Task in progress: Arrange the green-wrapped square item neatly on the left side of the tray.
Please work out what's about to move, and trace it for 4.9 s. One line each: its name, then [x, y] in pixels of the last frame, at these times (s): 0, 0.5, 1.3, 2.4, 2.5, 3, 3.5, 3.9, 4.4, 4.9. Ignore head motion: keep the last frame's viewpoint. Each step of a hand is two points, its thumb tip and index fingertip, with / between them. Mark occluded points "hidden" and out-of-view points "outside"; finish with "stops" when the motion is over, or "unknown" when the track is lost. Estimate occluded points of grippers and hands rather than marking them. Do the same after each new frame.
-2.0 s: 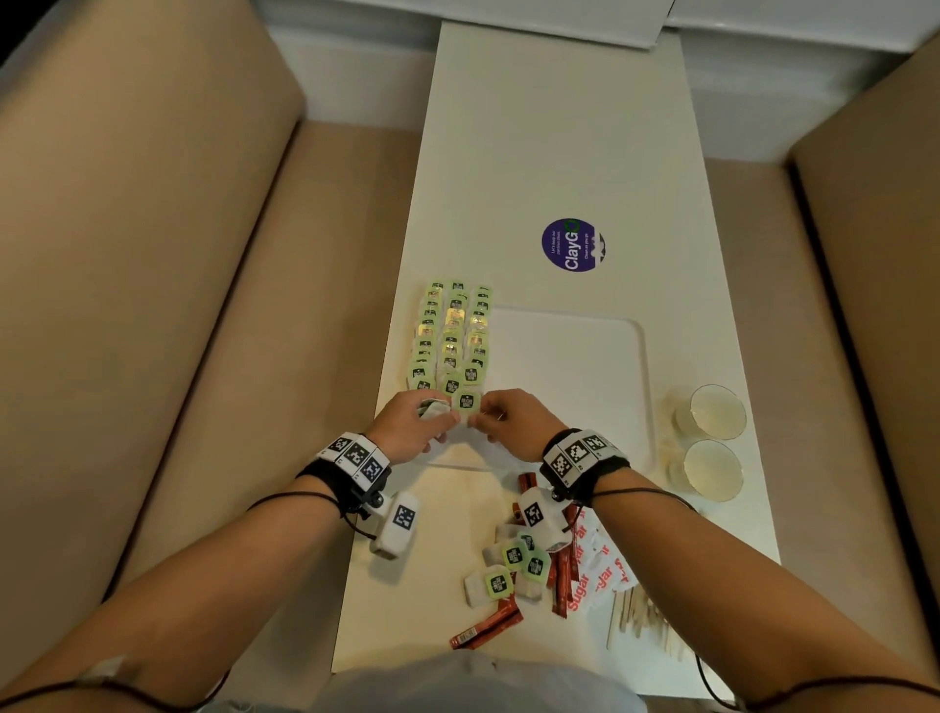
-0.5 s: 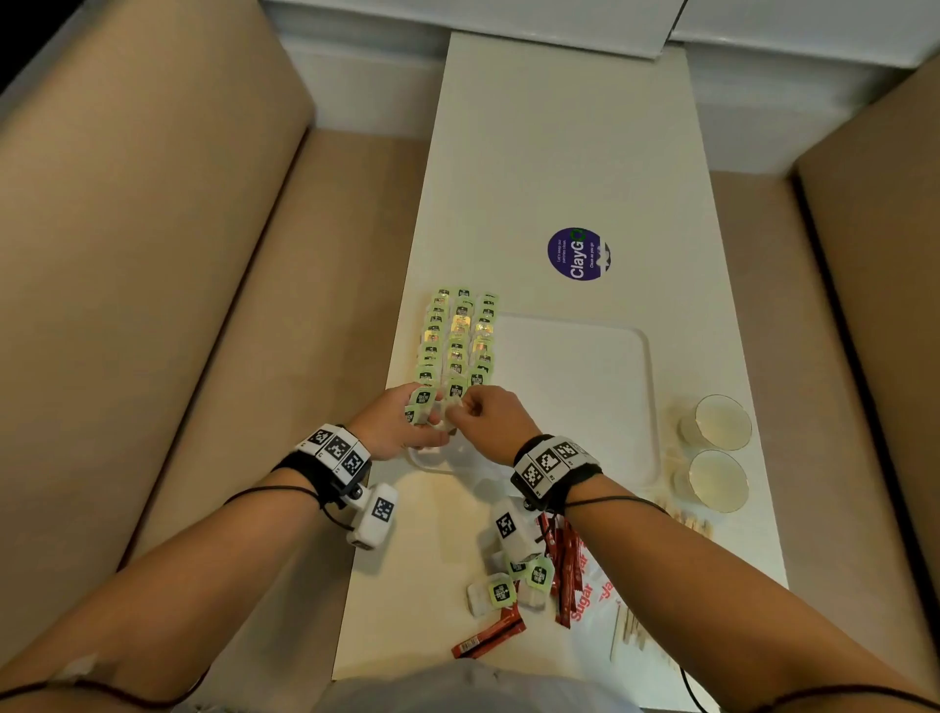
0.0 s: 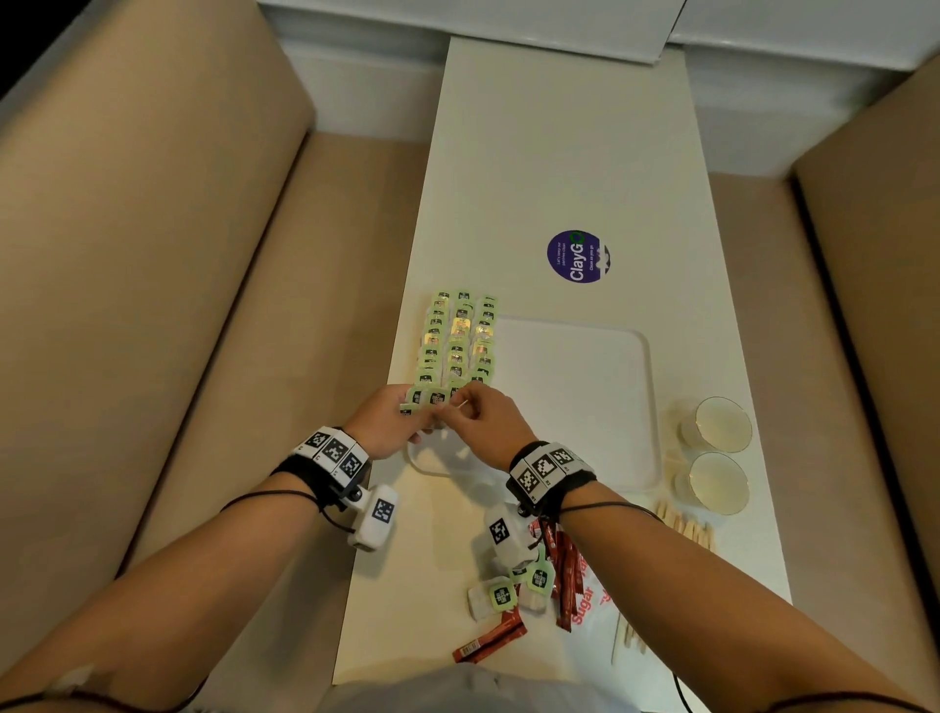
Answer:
green-lidded square cup: [416, 397] [408, 391] [405, 400] [459, 403] [456, 412] [451, 407] stops
green-lidded square cup: [405, 407] [396, 406] [382, 416] [399, 413] [401, 415] [409, 412] [447, 405] [466, 396] [479, 414] [478, 408]
left hand: [439, 409]/[441, 412] [429, 409]/[428, 402] [409, 415]/[407, 411] [418, 425]/[418, 417] [415, 432]/[419, 425] [425, 428]/[431, 401] [442, 418]/[444, 422] [451, 403]/[452, 412] [434, 431]/[448, 422] [434, 428]/[451, 432]
right hand: [438, 403]/[452, 412] [434, 413]/[451, 436] [442, 422]/[451, 439] [458, 420]/[481, 434] [454, 428]/[479, 441] [452, 418]/[469, 413] [457, 401]/[460, 414] [468, 408]/[478, 424] [487, 421]/[494, 436] [488, 426]/[509, 428]

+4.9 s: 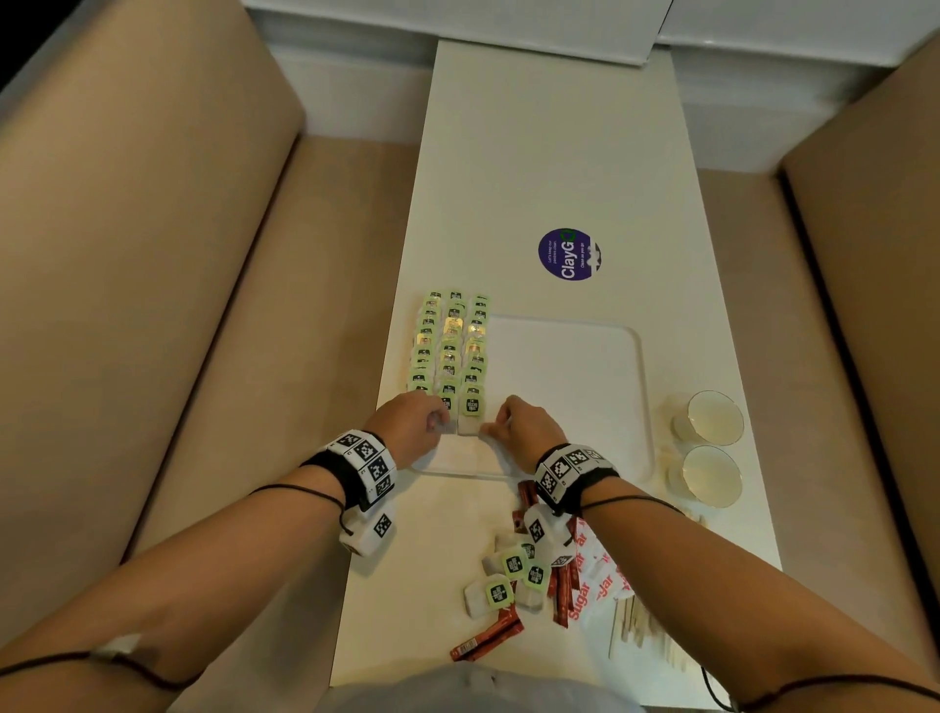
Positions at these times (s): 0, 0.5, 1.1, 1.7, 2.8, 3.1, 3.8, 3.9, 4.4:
green-lidded square cup: [535, 579] [535, 579] [535, 579] [549, 581] [477, 451] [451, 439] [423, 426] [421, 426] [418, 419]
green-lidded square cup: [511, 563] [511, 563] [511, 563] hidden [446, 452] [419, 440] [382, 427] [381, 426] [399, 427]
green-lidded square cup: [524, 550] [524, 550] [524, 550] [536, 553] hidden hidden [372, 413] [371, 410] [379, 423]
left hand: [428, 427]/[444, 430] [481, 506]/[487, 490] [515, 561]/[518, 533] [524, 560]/[510, 550] [473, 460]/[475, 448] [447, 444]/[446, 433] [384, 441]/[393, 423] [382, 443]/[391, 420] [396, 435]/[398, 435]
right hand: [482, 424]/[502, 425] [525, 492]/[529, 494] [531, 586]/[577, 578] [556, 577]/[582, 577] [486, 463]/[485, 466] [446, 461]/[457, 478] [434, 436]/[434, 458] [432, 437]/[434, 461] [434, 428]/[438, 450]

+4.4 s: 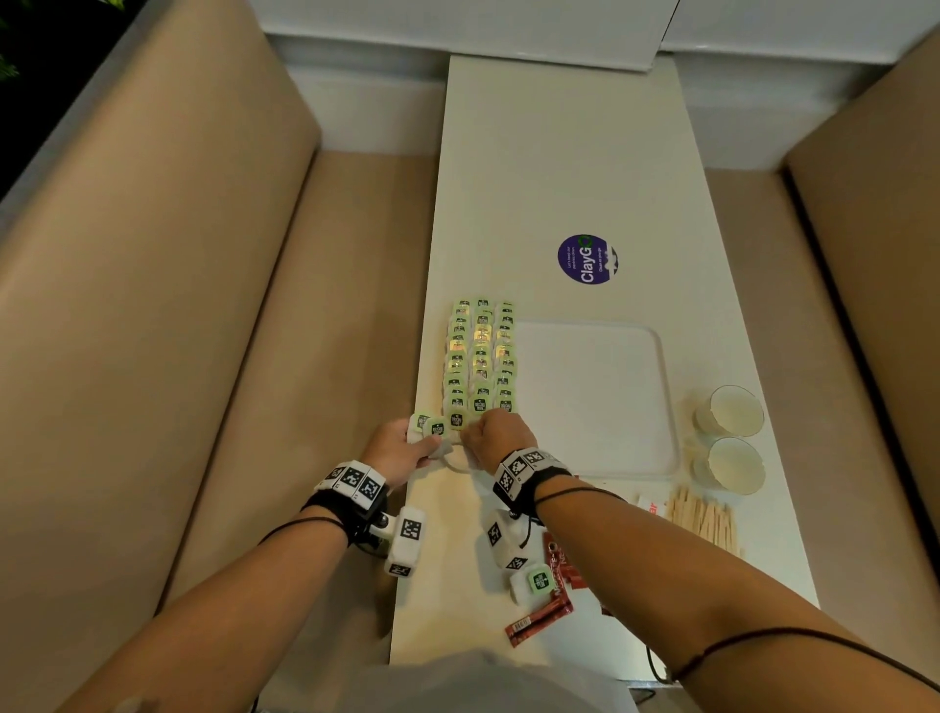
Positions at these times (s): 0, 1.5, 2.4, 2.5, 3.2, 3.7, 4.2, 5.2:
green-lidded square cup: [438, 429] [481, 421] stops
green-lidded square cup: [420, 426] hidden [508, 419] stops
left hand: [437, 437]/[438, 437] [452, 440]/[458, 420] [452, 426]/[440, 413] [455, 427]/[440, 414] [455, 418]/[439, 412] [457, 423]/[440, 415] [468, 431]/[448, 422] [540, 577]/[540, 567]
right hand: [472, 429]/[476, 450] [483, 426]/[501, 445] [513, 429]/[523, 444] [514, 436]/[524, 451] [504, 429]/[523, 438] [505, 440]/[521, 445] [510, 449]/[535, 452] [572, 554]/[579, 552]

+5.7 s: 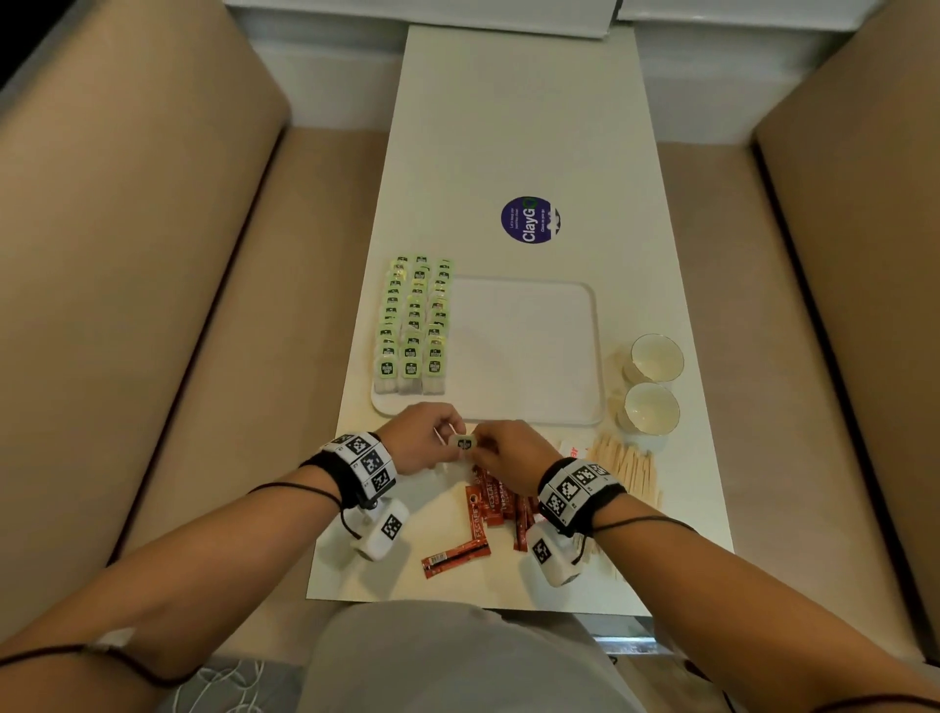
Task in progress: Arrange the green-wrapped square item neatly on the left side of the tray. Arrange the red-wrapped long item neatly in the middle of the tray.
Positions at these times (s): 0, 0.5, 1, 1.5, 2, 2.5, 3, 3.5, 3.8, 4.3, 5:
green-lidded square cup: [463, 442] [421, 385] [412, 384] stops
red Nescafe sachet: hidden hidden hidden hidden hidden hidden hidden [526, 465] [528, 468] [532, 440] [469, 434]
red Nescafe sachet: hidden hidden hidden hidden hidden hidden hidden [478, 468] [485, 477] [473, 456] [456, 426]
left hand: [459, 454]/[460, 438] [410, 395]/[393, 401] [400, 396]/[390, 394] [410, 405]/[415, 403] [409, 405]/[408, 402] [401, 406]/[405, 399] [429, 428]/[425, 419] [500, 470]/[457, 469] [497, 472]/[467, 475] [488, 436]/[491, 441] [471, 417]/[476, 430]
right hand: [472, 448]/[480, 457] [462, 414]/[459, 405] [477, 420]/[474, 423] [491, 423]/[487, 422] [456, 396]/[463, 398] [435, 391]/[449, 404] [475, 417]/[485, 420] [513, 476]/[547, 473] [521, 477]/[552, 485] [524, 452]/[546, 461] [488, 449]/[517, 470]

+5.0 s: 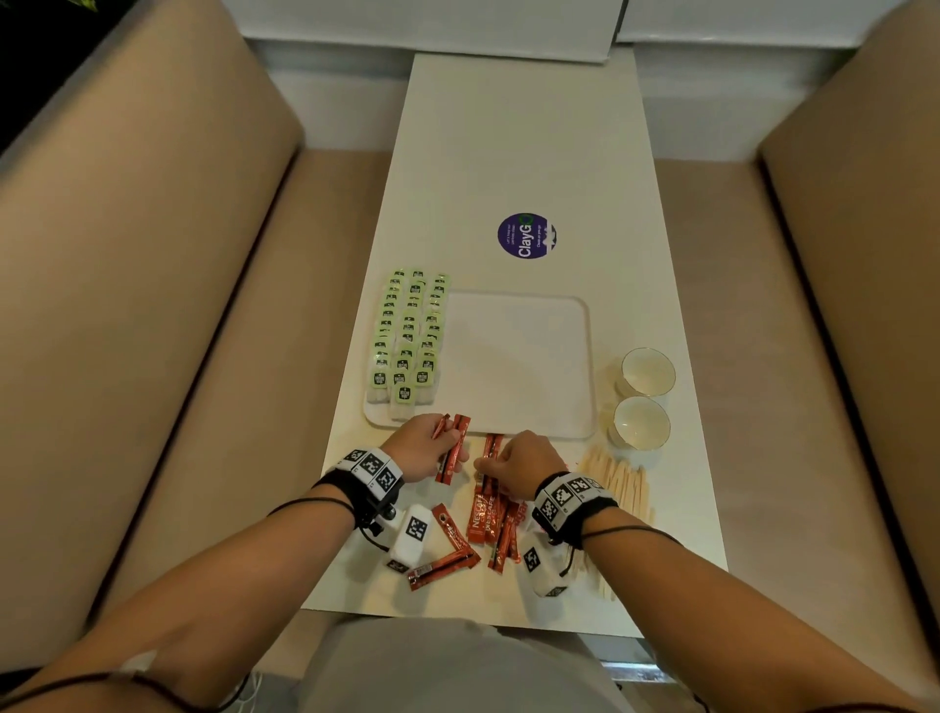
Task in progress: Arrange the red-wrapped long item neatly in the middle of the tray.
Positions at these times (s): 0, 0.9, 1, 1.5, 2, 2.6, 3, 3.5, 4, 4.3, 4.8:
red Nescafe sachet: [492, 450] [508, 444] [493, 433] [488, 425] [482, 393] [458, 376] [460, 347] [479, 299] [472, 298] stops
red Nescafe sachet: [455, 445] [459, 413] [455, 405] [447, 403] [448, 390] [418, 359] [413, 338] [416, 319] [432, 311] [433, 316] [445, 322]
red Nescafe sachet: [442, 437] [453, 418] [448, 411] [438, 407] [439, 393] [413, 363] [409, 342] [411, 324] stops
left hand: [458, 428]/[462, 441] [491, 422]/[479, 441] [482, 422]/[477, 429] [467, 416]/[467, 419] [470, 410]/[464, 411] [443, 367]/[442, 371] [436, 343]/[439, 344] [426, 325]/[434, 323] [425, 312]/[434, 324] [429, 325]/[433, 331] [437, 326]/[437, 328]
right hand: [475, 461]/[504, 483] [476, 448]/[490, 459] [482, 434]/[489, 434] [491, 423]/[490, 427] [484, 387]/[483, 400] [475, 383]/[472, 391] [491, 351]/[485, 354] [504, 300]/[496, 307] [495, 298]/[494, 313] [492, 294]/[499, 304] [464, 307]/[461, 328]

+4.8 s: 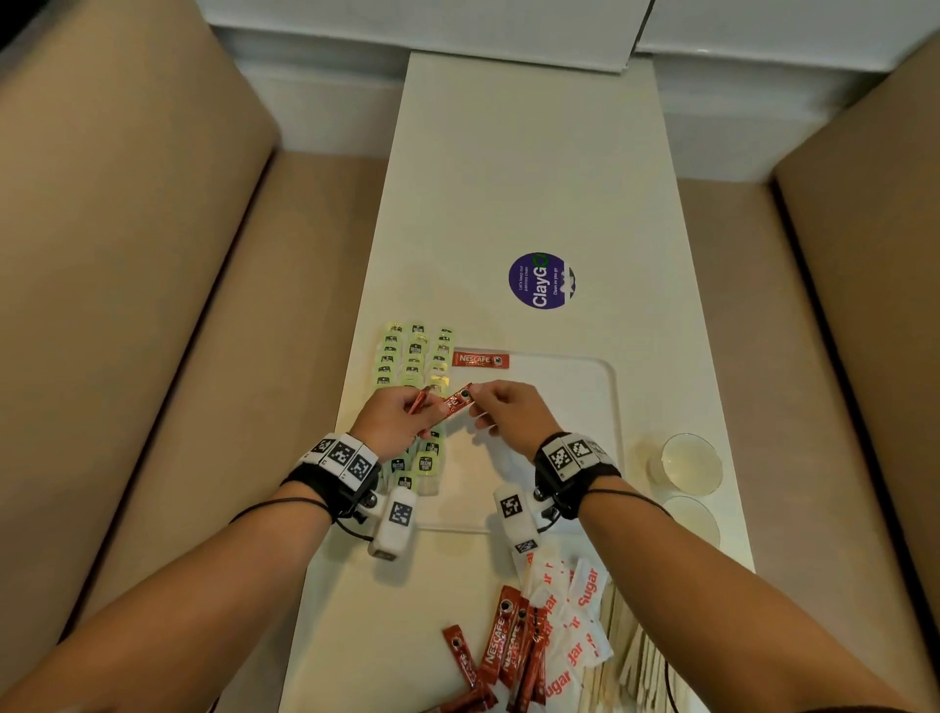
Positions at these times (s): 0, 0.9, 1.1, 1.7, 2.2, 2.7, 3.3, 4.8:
red Nescafe sachet: [454, 403] [487, 371] stops
red Nescafe sachet: [417, 401] [414, 389] [409, 386] [428, 396] [442, 405] [447, 412] [444, 413] [477, 389]
left hand: [444, 406]/[444, 408] [421, 399]/[430, 397] [419, 394]/[429, 388] [424, 405]/[435, 403] [427, 415]/[428, 404] [441, 420]/[438, 413] [436, 419]/[440, 408] [420, 447]/[425, 446]
right hand: [477, 384]/[472, 406] [519, 369]/[519, 396] [514, 377]/[516, 403] [506, 375]/[522, 396] [501, 373]/[520, 398] [457, 391]/[462, 424] [478, 406]/[473, 413] [503, 381]/[520, 407]

